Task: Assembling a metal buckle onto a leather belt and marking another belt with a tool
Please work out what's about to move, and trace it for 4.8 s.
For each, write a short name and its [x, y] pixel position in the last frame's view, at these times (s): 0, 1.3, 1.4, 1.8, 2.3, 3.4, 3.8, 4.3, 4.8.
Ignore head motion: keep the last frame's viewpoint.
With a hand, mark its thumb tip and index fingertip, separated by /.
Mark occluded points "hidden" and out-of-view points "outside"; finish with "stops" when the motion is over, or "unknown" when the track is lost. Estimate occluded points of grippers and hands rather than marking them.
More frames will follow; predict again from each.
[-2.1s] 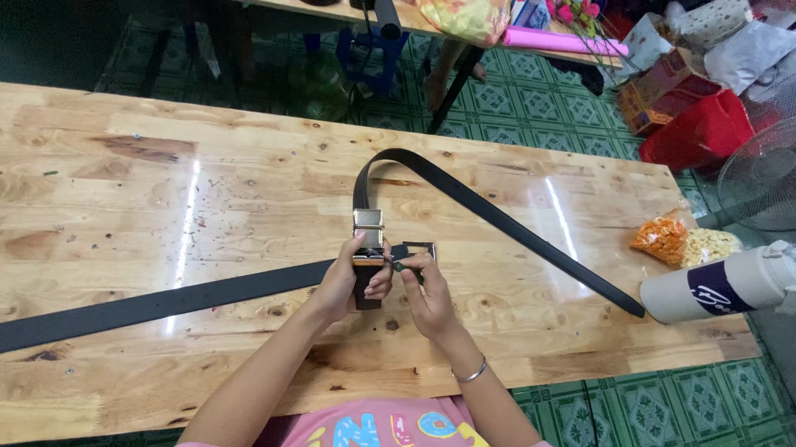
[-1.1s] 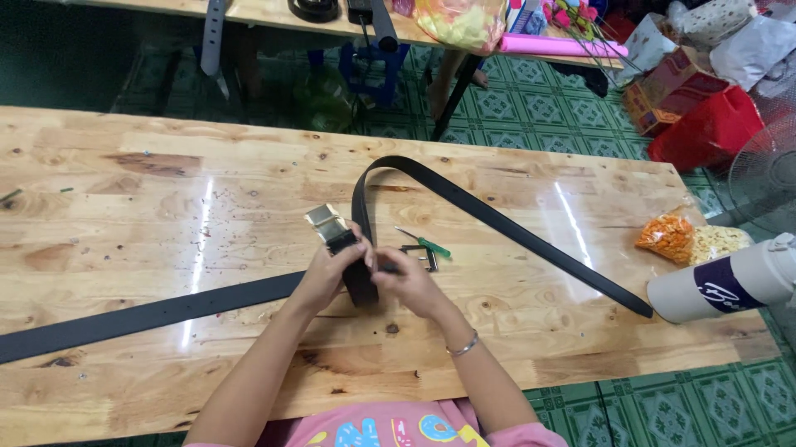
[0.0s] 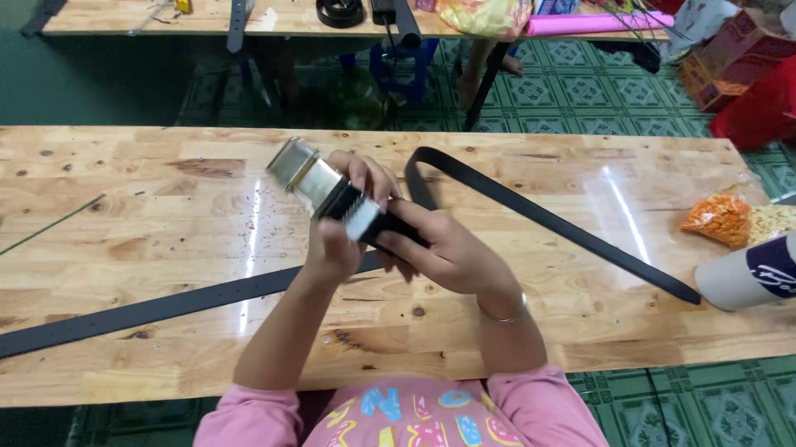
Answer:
black leather belt strap: [460, 171] [460, 177] [461, 176] [463, 175] [466, 173] [457, 177] [447, 179] stops
gold metal belt buckle: [316, 181] [375, 317] [373, 319] [402, 302] [404, 304] [383, 287] [373, 265] [355, 285] [358, 280]
left hand: [314, 237]/[359, 186] [342, 390]/[415, 283] [334, 401]/[415, 291] [412, 335]/[422, 282] [409, 319]/[413, 298] [381, 334]/[337, 217] [356, 299]/[362, 204] [372, 326]/[330, 255] [381, 330]/[339, 250]
right hand: [384, 238]/[364, 223] [464, 336]/[451, 296] [462, 337]/[446, 298] [449, 325]/[432, 287] [454, 325]/[439, 287] [504, 308]/[483, 274] [481, 301]/[471, 265] [460, 317]/[450, 281] [459, 310]/[453, 274]

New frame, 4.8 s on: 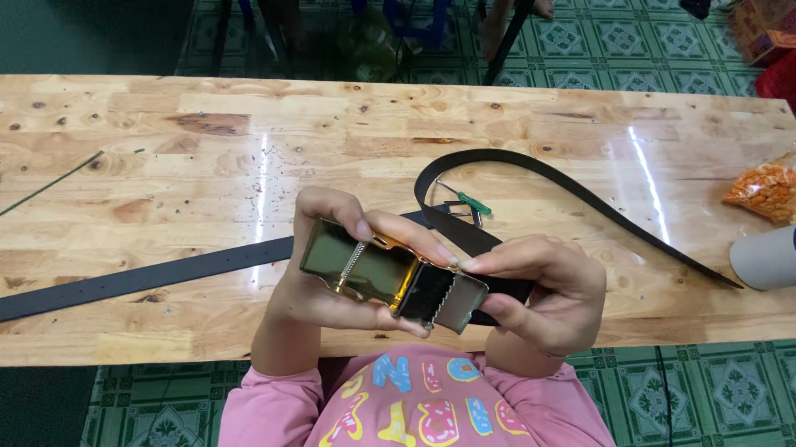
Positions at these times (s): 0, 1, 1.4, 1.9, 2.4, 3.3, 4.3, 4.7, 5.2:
black leather belt strap: [483, 155] [472, 151] [469, 150] [463, 148] [462, 149] [463, 141] [463, 147] [453, 146] [448, 149]
gold metal belt buckle: [379, 276] [384, 283] [383, 286] [381, 309] [380, 300] [374, 287] [377, 285] [369, 289] [367, 285]
left hand: [405, 332]/[357, 241] [396, 329]/[366, 253] [398, 331]/[368, 256] [402, 345]/[376, 292] [396, 334]/[370, 269] [382, 314]/[361, 253] [397, 327]/[360, 249] [380, 321]/[354, 251] [377, 321]/[350, 253]
right hand: [490, 303]/[483, 261] [479, 313]/[485, 289] [475, 317]/[479, 289] [464, 329]/[481, 282] [469, 317]/[494, 286] [444, 327]/[471, 294] [450, 336]/[472, 312] [452, 348]/[475, 317] [446, 343]/[466, 311]

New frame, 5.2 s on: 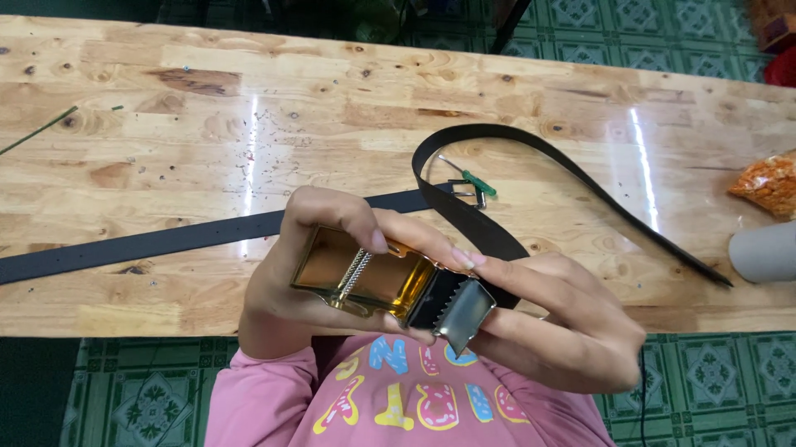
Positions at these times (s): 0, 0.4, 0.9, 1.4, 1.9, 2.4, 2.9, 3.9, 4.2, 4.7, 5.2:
gold metal belt buckle: [379, 281] [380, 284] [373, 285] [362, 286] [360, 283] [361, 282] [360, 284] [357, 288] [351, 291] [350, 294] [348, 306]
left hand: [396, 329]/[368, 251] [399, 333]/[365, 254] [384, 333]/[356, 251] [376, 332]/[342, 253] [374, 325]/[341, 249] [377, 325]/[343, 249] [393, 335]/[346, 252] [390, 341]/[343, 257] [367, 332]/[339, 280] [360, 335]/[332, 282] [364, 342]/[340, 304]
right hand: [458, 340]/[485, 311] [459, 338]/[486, 317] [453, 339]/[487, 320] [450, 337]/[476, 317] [445, 325]/[468, 308] [446, 330]/[466, 310] [446, 326]/[468, 310] [451, 329]/[456, 318] [470, 335]/[445, 320] [468, 341]/[445, 327] [465, 340]/[454, 338]

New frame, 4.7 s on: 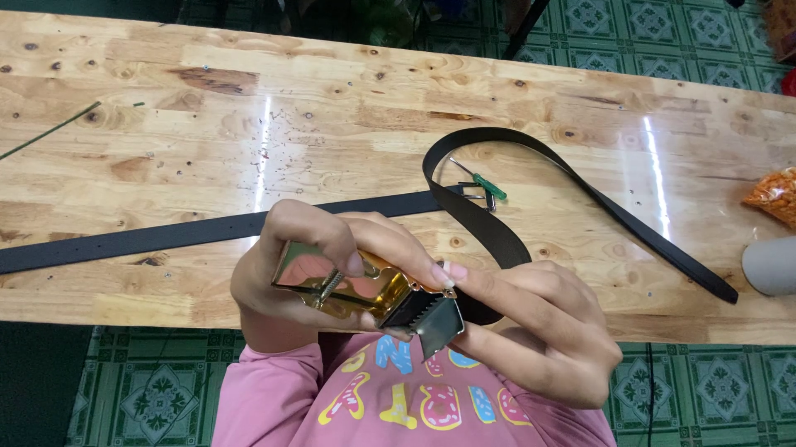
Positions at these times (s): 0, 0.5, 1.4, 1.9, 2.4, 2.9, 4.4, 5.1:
black leather belt strap: [488, 134] [483, 135] [455, 147] [462, 153] [477, 149] [497, 147] [482, 145] [499, 144]
gold metal belt buckle: [363, 288] [361, 300] [359, 318] [363, 314] [391, 324] [430, 346] [393, 385] [417, 391]
left hand: [372, 328]/[347, 274] [377, 335]/[355, 296] [443, 385]/[401, 286] [434, 366]/[399, 301] [440, 348]/[422, 315] [414, 360]/[474, 280] [419, 340]/[467, 305] [402, 300]/[425, 281]
right hand: [478, 341]/[455, 325] [475, 339]/[464, 336] [487, 338]/[470, 327] [436, 342]/[553, 341] [426, 350]/[551, 324] [459, 301]/[470, 246] [425, 359]/[430, 306] [445, 364]/[457, 318]

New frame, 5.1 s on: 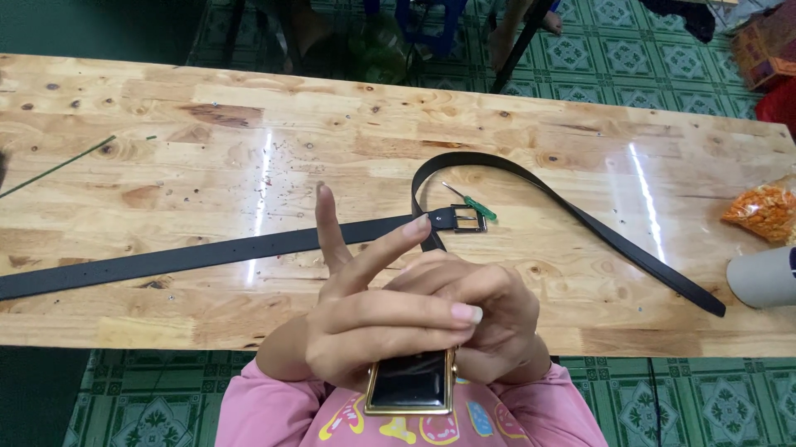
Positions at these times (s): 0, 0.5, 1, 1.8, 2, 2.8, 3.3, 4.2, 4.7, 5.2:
black leather belt strap: [478, 159] [472, 153] [486, 155] [495, 160] [488, 158] [499, 144] [496, 143] [496, 147] [517, 164] [500, 157]
gold metal belt buckle: [412, 382] [383, 339] [343, 284] [319, 257] [329, 251] [318, 273] [317, 261] [315, 249] [132, 234] [151, 140]
left hand: [398, 304]/[418, 286] [383, 336]/[435, 302] [366, 298]/[380, 305] [319, 266]/[328, 272] [327, 279]/[339, 262] [286, 285]/[268, 279] [266, 278]/[265, 261] [279, 270]/[263, 236] [102, 243]/[125, 234] [141, 135]/[48, 154]
right hand: [435, 350]/[445, 309] [408, 366]/[434, 300] [420, 328]/[410, 292] [415, 328]/[390, 278] [421, 315]/[396, 281] [445, 271]/[418, 267] [454, 255]/[424, 253] [433, 269]/[413, 245] [512, 150]/[502, 145] [504, 161]/[499, 140]

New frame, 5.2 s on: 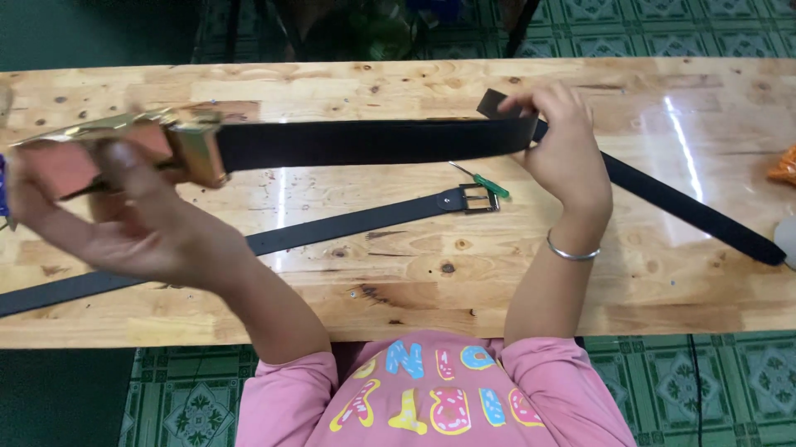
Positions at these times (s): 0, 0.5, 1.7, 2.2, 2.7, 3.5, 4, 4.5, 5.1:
black leather belt strap: [498, 134] [492, 146] [606, 92] [785, 117] [774, 53] [585, 80] [709, 125] outside [682, 145]
gold metal belt buckle: [124, 151] [231, 107] [480, 194] [497, 233] [587, 216] [522, 288] [506, 321] [451, 291] hidden
left hand: [113, 147]/[20, 177] [231, 100]/[225, 46] [493, 201]/[491, 187] [497, 216]/[493, 204] [599, 224]/[620, 199] [542, 266]/[557, 274] [544, 292]/[542, 327] [474, 316]/[474, 279] [464, 304]/[474, 294]
right hand: [509, 135]/[502, 113] [465, 158]/[512, 152] unknown

